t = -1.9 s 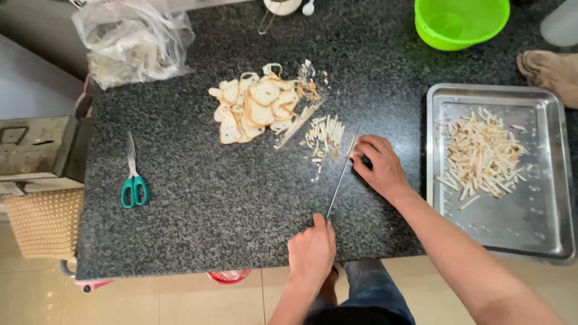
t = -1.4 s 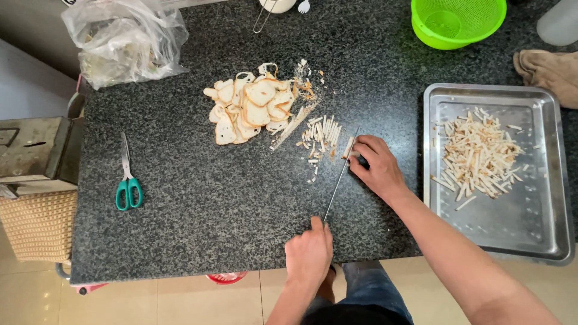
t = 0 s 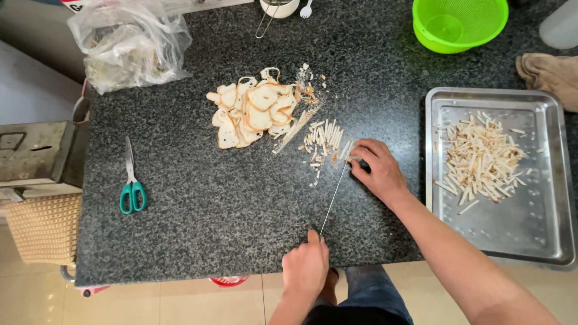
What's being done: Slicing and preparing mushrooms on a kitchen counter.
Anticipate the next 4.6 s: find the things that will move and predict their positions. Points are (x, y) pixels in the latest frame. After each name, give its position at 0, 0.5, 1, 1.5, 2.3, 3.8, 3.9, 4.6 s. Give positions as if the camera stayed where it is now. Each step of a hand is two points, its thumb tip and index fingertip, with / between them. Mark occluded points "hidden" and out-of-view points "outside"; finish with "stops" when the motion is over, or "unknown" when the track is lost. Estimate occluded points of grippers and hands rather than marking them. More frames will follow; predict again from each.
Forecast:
long kitchen knife: (331, 204) (328, 208) (338, 196) (339, 192) (333, 200) (341, 195) (340, 193) (339, 187)
left hand: (320, 242)/(311, 245) (316, 252)/(307, 255) (325, 232)/(318, 236) (328, 226)/(320, 230) (323, 236)/(313, 232) (330, 229)/(321, 234) (328, 228)/(319, 232) (329, 221)/(321, 227)

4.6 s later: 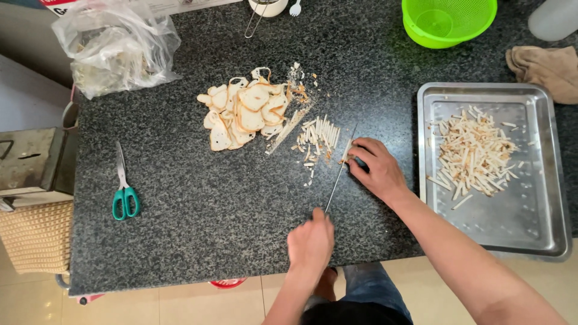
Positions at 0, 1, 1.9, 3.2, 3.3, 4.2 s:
long kitchen knife: (335, 185) (328, 208) (336, 192) (336, 190) (330, 203) (336, 188)
left hand: (325, 219)/(318, 225) (316, 249)/(307, 251) (324, 228)/(316, 233) (326, 224)/(318, 227) (320, 244)/(309, 245) (325, 224)/(318, 228)

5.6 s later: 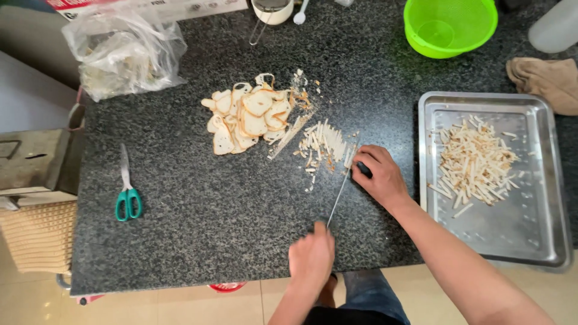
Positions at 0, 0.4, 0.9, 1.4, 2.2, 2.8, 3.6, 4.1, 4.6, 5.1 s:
long kitchen knife: (338, 199) (334, 206) (337, 202) (339, 205) (342, 194) (336, 202) (338, 205) (337, 206) (338, 202) (331, 218)
left hand: (326, 233)/(319, 236) (323, 241)/(312, 238) (327, 235)/(319, 240) (329, 238)/(321, 244) (332, 230)/(323, 235) (326, 236)/(320, 243) (327, 239)/(317, 244) (325, 241)/(316, 245) (324, 237)/(315, 234) (318, 260)/(309, 263)

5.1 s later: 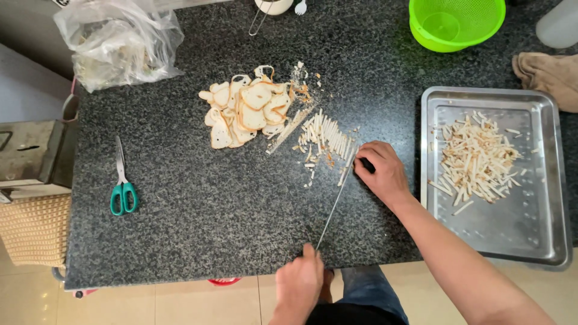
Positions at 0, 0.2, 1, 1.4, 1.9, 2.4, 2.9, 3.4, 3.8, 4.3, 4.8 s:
long kitchen knife: (331, 214) (330, 202) (284, 193) (337, 200) (270, 191) (225, 173) (231, 170) (222, 170) (224, 170) stops
small stack of mushroom slices: (256, 96) (256, 96) (256, 96) (256, 96) (256, 96) (249, 94) (276, 70) (261, 87) (258, 103) (253, 108) (252, 110)
small pile of thin mushroom strips: (326, 136) (326, 136) (316, 125) (310, 129) stops
left hand: (317, 256)/(308, 260) (317, 241)/(305, 237) (286, 240)/(277, 245) (321, 236)/(307, 238) (271, 222)/(263, 223) (231, 213)/(232, 220) (232, 211)/(235, 219) (228, 209)/(232, 219) (230, 208)/(233, 218) stops
right hand: (358, 162)/(359, 157) (359, 162)/(361, 157) (332, 143)/(335, 123) (367, 135)/(365, 128) (352, 129)/(354, 117) (265, 95)/(263, 75) (296, 75)/(301, 72) (273, 95)/(279, 87) (268, 112)/(279, 108) (266, 116)/(275, 108) (268, 111)/(270, 122)

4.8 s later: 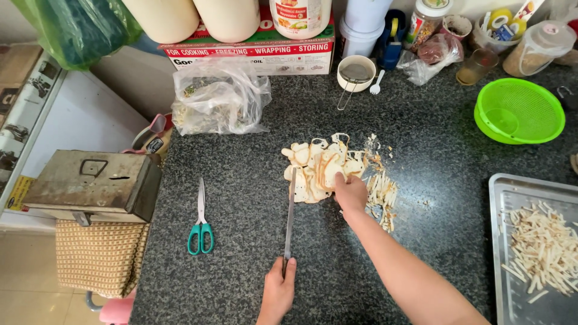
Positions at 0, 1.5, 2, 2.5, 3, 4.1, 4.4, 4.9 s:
long kitchen knife: (290, 222) (289, 221) (292, 224) (387, 260) (398, 280) (395, 272) (389, 280) (400, 279)
small stack of mushroom slices: (333, 174) (328, 173) (423, 222) (438, 234) (429, 234) (425, 234) stops
left hand: (292, 262)/(292, 273) (291, 257)/(291, 269) (294, 265)/(289, 273) (388, 305)/(376, 302) (399, 318)/(385, 320) (388, 312)/(376, 312) (381, 321)/outside (393, 319)/(382, 322)
right hand: (340, 176)/(339, 185) (331, 179)/(337, 175) (428, 221)/(424, 215) (430, 236)/(430, 232) (421, 243)/(419, 238) (415, 241)/(416, 234) stops

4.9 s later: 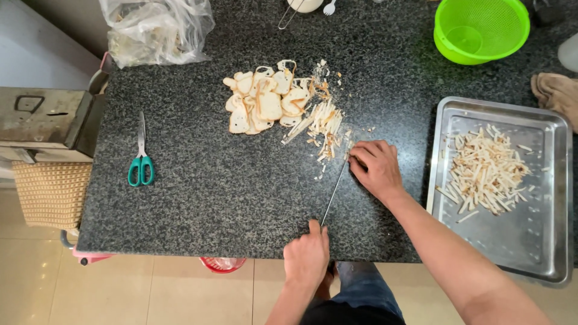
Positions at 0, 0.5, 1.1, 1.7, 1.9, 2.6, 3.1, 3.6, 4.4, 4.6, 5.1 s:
long kitchen knife: (332, 196) (327, 209) (332, 198) (329, 206) (332, 197) (336, 194) (335, 194) (328, 203) (337, 197) (342, 187) (339, 196)
left hand: (323, 230)/(313, 233) (316, 247)/(305, 251) (322, 231)/(313, 235) (316, 242)/(306, 245) (322, 230)/(312, 234) (326, 227)/(316, 233) (322, 228)/(314, 231) (315, 241)/(304, 244) (325, 232)/(316, 238) (332, 220)/(322, 223) (328, 231)/(318, 235)

